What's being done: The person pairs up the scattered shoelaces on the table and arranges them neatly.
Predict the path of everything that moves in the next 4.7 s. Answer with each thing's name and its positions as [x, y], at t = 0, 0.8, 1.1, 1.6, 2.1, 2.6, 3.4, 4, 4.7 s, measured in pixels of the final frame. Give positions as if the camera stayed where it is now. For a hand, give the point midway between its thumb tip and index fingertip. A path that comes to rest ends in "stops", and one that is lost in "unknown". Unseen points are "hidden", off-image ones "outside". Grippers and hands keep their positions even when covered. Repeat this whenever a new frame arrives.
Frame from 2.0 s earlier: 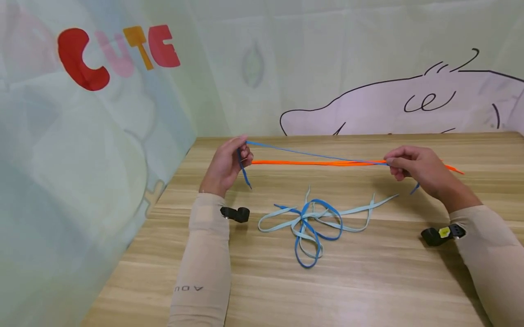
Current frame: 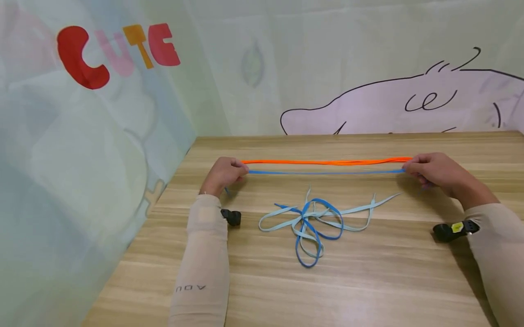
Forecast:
dark blue shoelace: [324, 174] [326, 176] [327, 180] [327, 181] stops
left hand: [238, 172] [233, 173] [233, 174] [231, 174] [230, 165] [231, 160] [262, 165] [290, 191] [301, 209]
right hand: [393, 171] [399, 173] [400, 174] [403, 175] [409, 173] [414, 169] [395, 161] [372, 163] [351, 171]

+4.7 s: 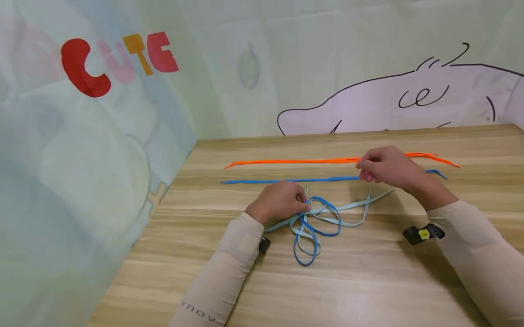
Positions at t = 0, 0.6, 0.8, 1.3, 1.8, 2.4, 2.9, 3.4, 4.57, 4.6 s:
dark blue shoelace: [308, 223] [311, 229] [311, 225] [308, 201] [302, 179] [301, 180] [307, 178] [311, 167] [319, 147] [318, 147]
left hand: [297, 207] [306, 211] [308, 204] [304, 185] [290, 180] [282, 189] [284, 190] [271, 184] [237, 160] [236, 159]
right hand: [346, 167] [327, 185] [323, 192] [328, 204] [336, 190] [349, 164] [357, 152] [363, 147] [371, 144] [371, 144]

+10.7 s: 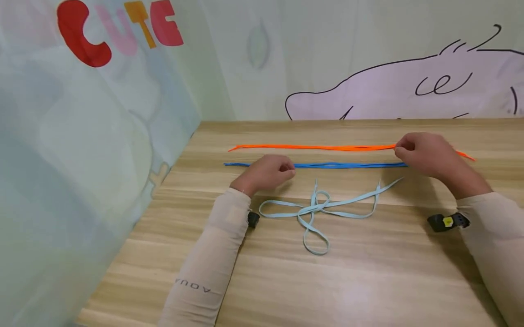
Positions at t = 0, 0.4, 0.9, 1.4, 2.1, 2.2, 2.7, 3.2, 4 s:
pale blue shoelace: [311, 211] [311, 211] [311, 211] [311, 224] [322, 233] [325, 233] [324, 217] [308, 154] [344, 125]
left hand: [285, 173] [302, 187] [311, 202] [305, 215] [317, 213] [331, 207] [325, 203] [296, 163] [251, 139]
right hand: [385, 151] [364, 160] [342, 191] [353, 217] [369, 205] [371, 201] [398, 154] [430, 126] [429, 124]

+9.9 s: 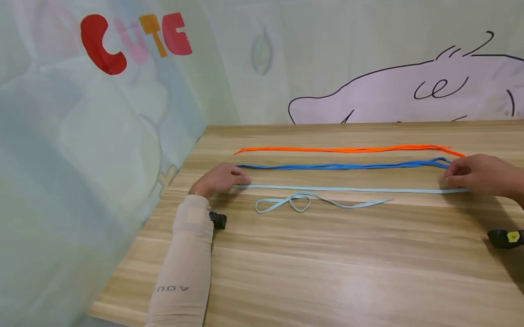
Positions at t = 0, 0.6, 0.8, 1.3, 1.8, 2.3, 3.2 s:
pale blue shoelace: [303, 196] [303, 196] [303, 196] [303, 196] [303, 196] [302, 197] [311, 203]
left hand: [240, 182] [245, 172] [252, 172] [259, 192] [259, 199] [257, 196] [246, 154]
right hand: [432, 182] [409, 177] [402, 177] [375, 191] [368, 202] [374, 209] [404, 191]

